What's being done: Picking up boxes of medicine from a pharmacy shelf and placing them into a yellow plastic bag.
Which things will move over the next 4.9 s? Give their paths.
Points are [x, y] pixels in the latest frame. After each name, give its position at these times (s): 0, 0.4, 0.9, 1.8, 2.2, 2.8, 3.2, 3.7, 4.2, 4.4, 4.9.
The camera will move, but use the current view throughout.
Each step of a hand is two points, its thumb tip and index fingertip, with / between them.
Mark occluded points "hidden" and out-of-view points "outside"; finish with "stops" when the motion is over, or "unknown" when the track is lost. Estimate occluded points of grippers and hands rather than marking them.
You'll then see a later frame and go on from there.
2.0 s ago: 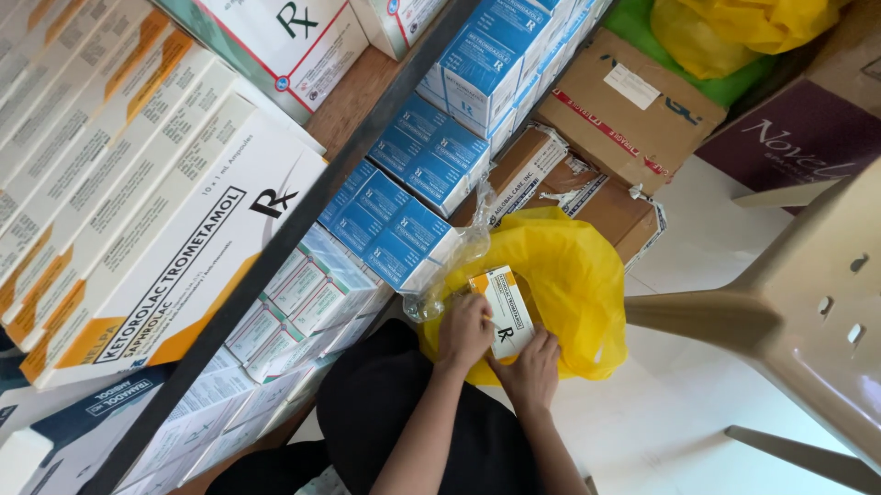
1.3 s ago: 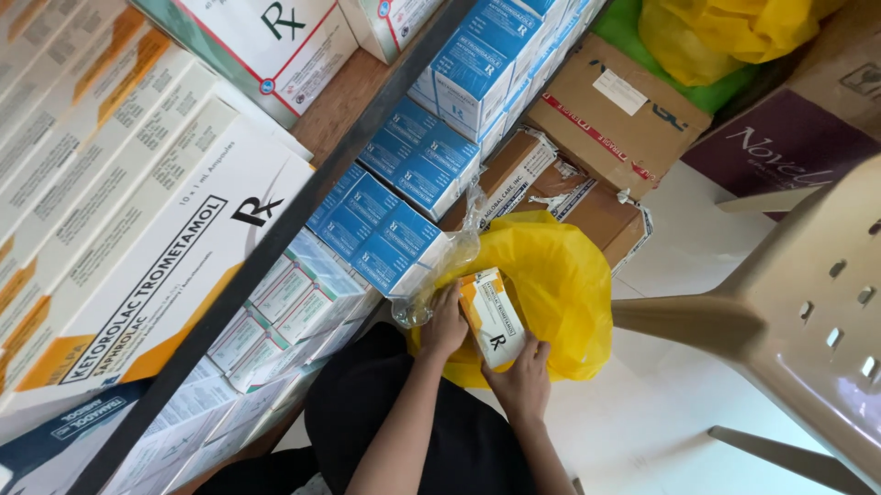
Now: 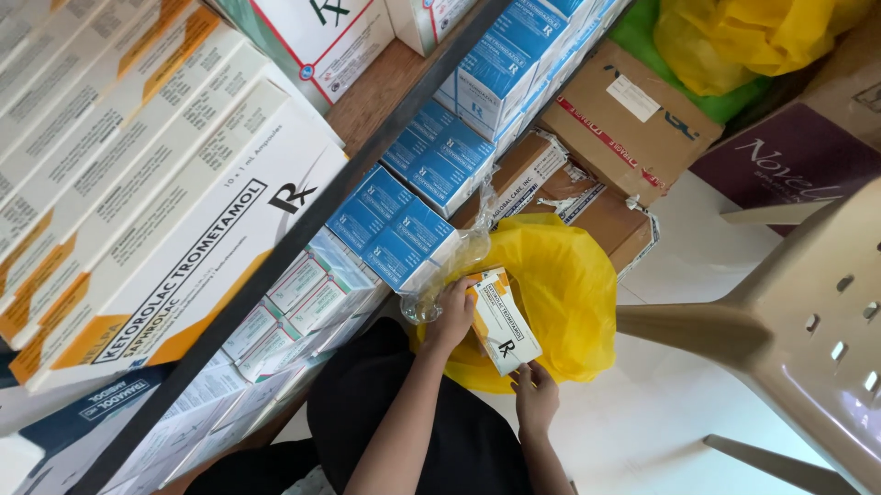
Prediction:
white and orange Ketorolac box: [502, 320] [505, 321] [511, 322] [546, 333] [529, 343] [468, 411] [388, 482] outside outside outside outside
left hand: [470, 296]/[473, 281] [476, 292]/[478, 277] [480, 291]/[483, 275] [493, 306]/[495, 278] [453, 326]/[458, 288] [325, 452]/[327, 391] outside outside outside outside outside
right hand: [525, 364]/[525, 361] [528, 364]/[528, 360] [537, 365]/[536, 362] [589, 382]/[587, 369] [589, 386]/[591, 368] [571, 434]/[575, 401] [536, 465]/[539, 427] [485, 459]/[488, 419] [405, 457]/[402, 421] [327, 478]/[316, 437] outside

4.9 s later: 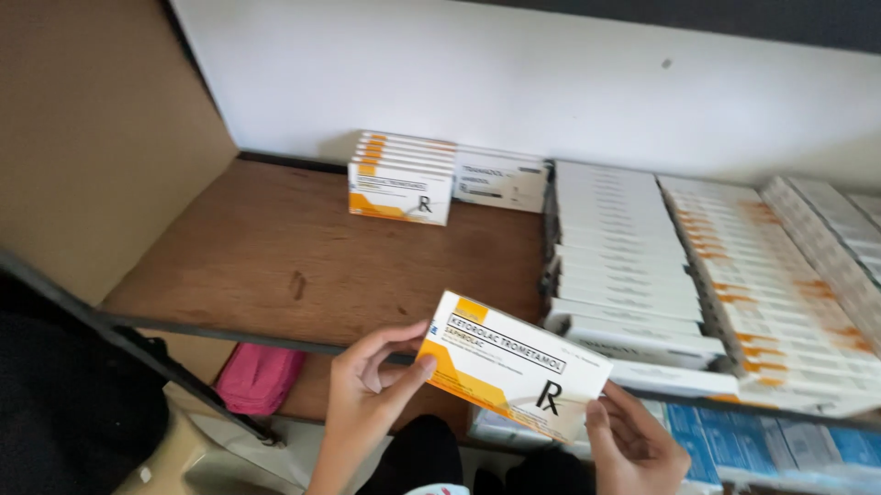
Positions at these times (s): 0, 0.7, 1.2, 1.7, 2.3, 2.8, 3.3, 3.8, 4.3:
white and orange Ketorolac box: [513, 367] [398, 245] [382, 204] [383, 202] [390, 192] [393, 191] [390, 200] stops
left hand: [428, 363]/[425, 329] [330, 256]/[321, 238] [325, 208]/[312, 195] [327, 207]/[323, 191] [337, 217]/[333, 179] [347, 223]/[334, 176] [342, 205]/[336, 181] [500, 450]/[499, 449] outside
right hand: [592, 406]/[604, 384] [455, 250]/[461, 246] [434, 218]/[436, 214] [432, 222]/[433, 207] [423, 235]/[439, 197] [421, 243]/[444, 196] [426, 262]/[436, 219] [506, 448]/[509, 410] outside

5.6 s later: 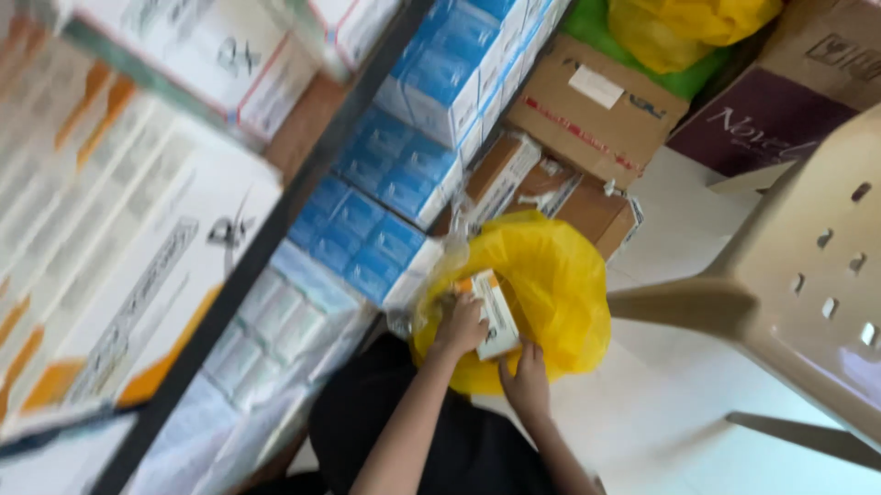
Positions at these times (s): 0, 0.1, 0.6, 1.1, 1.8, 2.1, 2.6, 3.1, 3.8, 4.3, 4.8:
white and orange Ketorolac box: [489, 315] [491, 316] [496, 306] [493, 306] [489, 314] [486, 307] [484, 304] [486, 306] [493, 323] [498, 327] [509, 321]
left hand: [486, 320]/[482, 302] [486, 319]/[479, 294] [484, 303]/[477, 270] [479, 304]/[472, 269] [463, 304]/[463, 279] [463, 308]/[461, 274] [455, 321]/[466, 278] [452, 328]/[464, 279] [473, 312]/[465, 290] [473, 301]/[470, 290] [478, 299]/[478, 285]
right hand: [501, 359]/[520, 337] [495, 364]/[525, 333] [488, 367]/[530, 333] [482, 351]/[521, 320] [482, 361]/[521, 321] [486, 333]/[515, 321] [475, 336]/[508, 304] [480, 343]/[509, 315] [495, 358]/[536, 339] [528, 356]/[537, 350] [546, 353]/[550, 346]

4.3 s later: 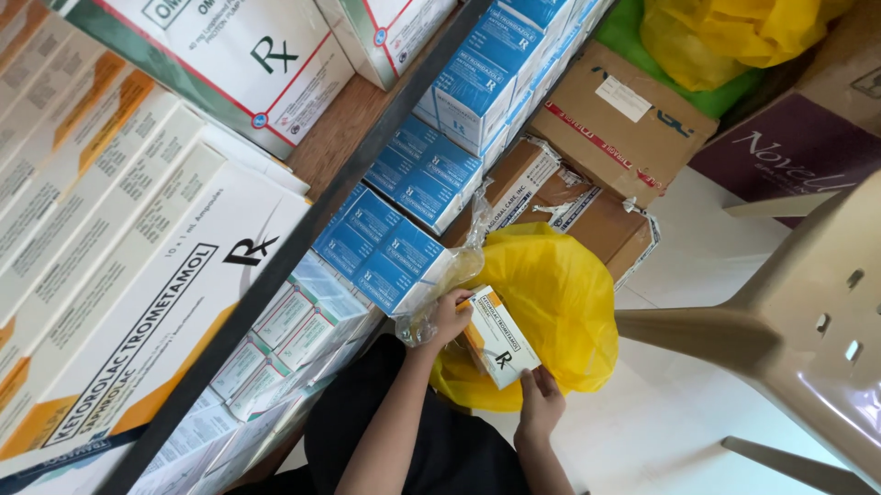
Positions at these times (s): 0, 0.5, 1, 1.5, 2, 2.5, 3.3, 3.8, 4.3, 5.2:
white and orange Ketorolac box: [497, 337] [509, 333] [524, 328] [536, 323] [538, 321] [519, 321] [414, 390] [316, 473] outside outside
left hand: [472, 307]/[470, 294] [478, 307]/[479, 291] [487, 299]/[491, 287] [494, 291]/[496, 279] [485, 293]/[481, 272] [451, 297]/[448, 267] [265, 406]/[265, 345] outside/[79, 469] outside outside
right hand: [527, 371]/[537, 364] [547, 371]/[551, 362] [566, 366]/[568, 353] [581, 362]/[585, 351] [593, 358]/[594, 338] [592, 360]/[592, 332] [535, 418]/[540, 362] [470, 478]/[480, 403] outside/[366, 448] outside

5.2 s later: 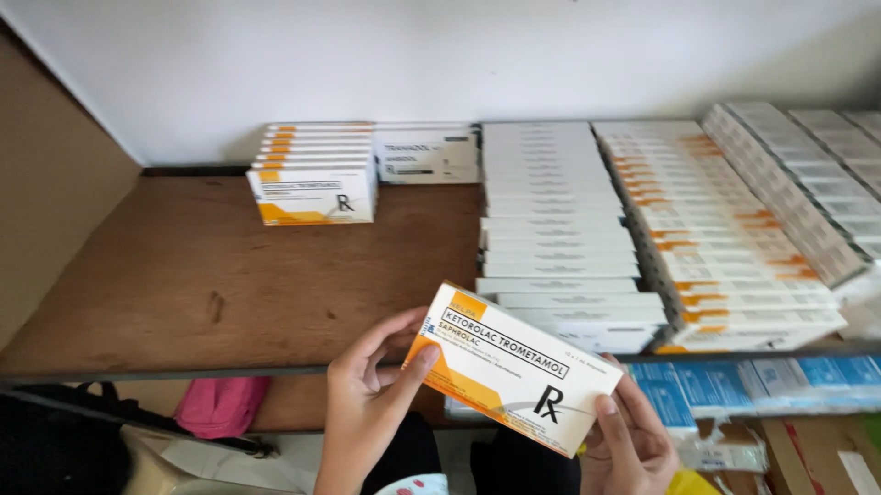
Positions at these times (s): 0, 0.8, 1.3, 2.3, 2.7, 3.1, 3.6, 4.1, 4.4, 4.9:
white and orange Ketorolac box: [512, 368] [339, 261] [325, 207] [320, 195] [312, 203] [312, 203] [312, 203] [312, 203] hidden hidden
left hand: [434, 348]/[425, 312] [213, 272]/[194, 249] [224, 216]/[210, 200] [250, 215]/[218, 189] [224, 206]/[202, 176] [378, 321]/[371, 316] [586, 456]/[580, 450] outside outside outside
right hand: [605, 401]/[612, 366] [358, 274]/[370, 231] [323, 232]/[343, 179] [313, 235]/[347, 181] [302, 231]/[310, 175] [388, 343]/[371, 296] [580, 471]/[585, 435] outside outside outside

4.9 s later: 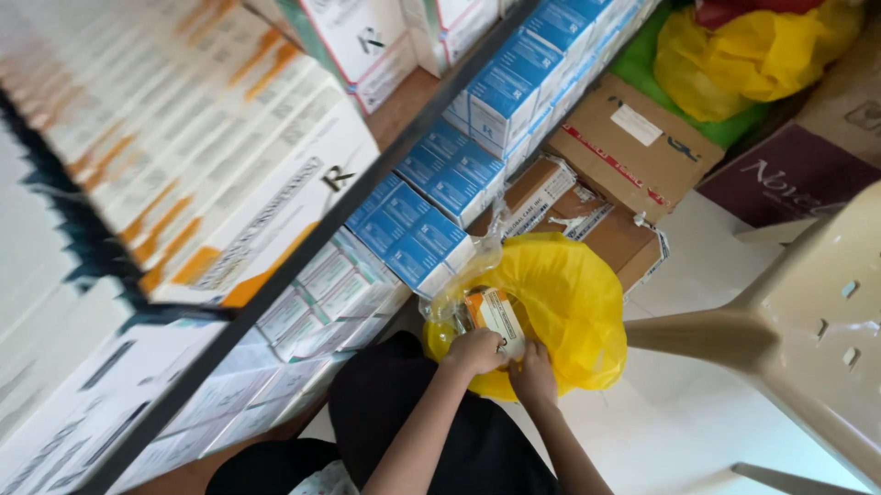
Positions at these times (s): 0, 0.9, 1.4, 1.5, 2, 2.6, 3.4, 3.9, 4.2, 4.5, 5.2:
white and orange Ketorolac box: [497, 323] [503, 315] [507, 317] [509, 317] [505, 318] [506, 322] [515, 345] [520, 340] [524, 333] [530, 327] [546, 317]
left hand: [503, 357]/[500, 346] [493, 337]/[488, 310] [492, 341]/[485, 304] [493, 344]/[487, 306] [500, 334]/[483, 303] [500, 341]/[490, 330] [494, 317]/[492, 302] [490, 311]/[489, 301] [495, 303]/[493, 290] [496, 298]/[495, 282] [494, 294]/[502, 272]
right hand: [514, 360]/[530, 337] [496, 333]/[537, 313] [497, 329]/[540, 316] [498, 333]/[542, 310] [497, 336]/[531, 310] [500, 343]/[533, 310] [513, 372]/[547, 327] [538, 355]/[557, 340] [544, 355]/[559, 347] [550, 357]/[565, 347] [573, 354]/[591, 338]

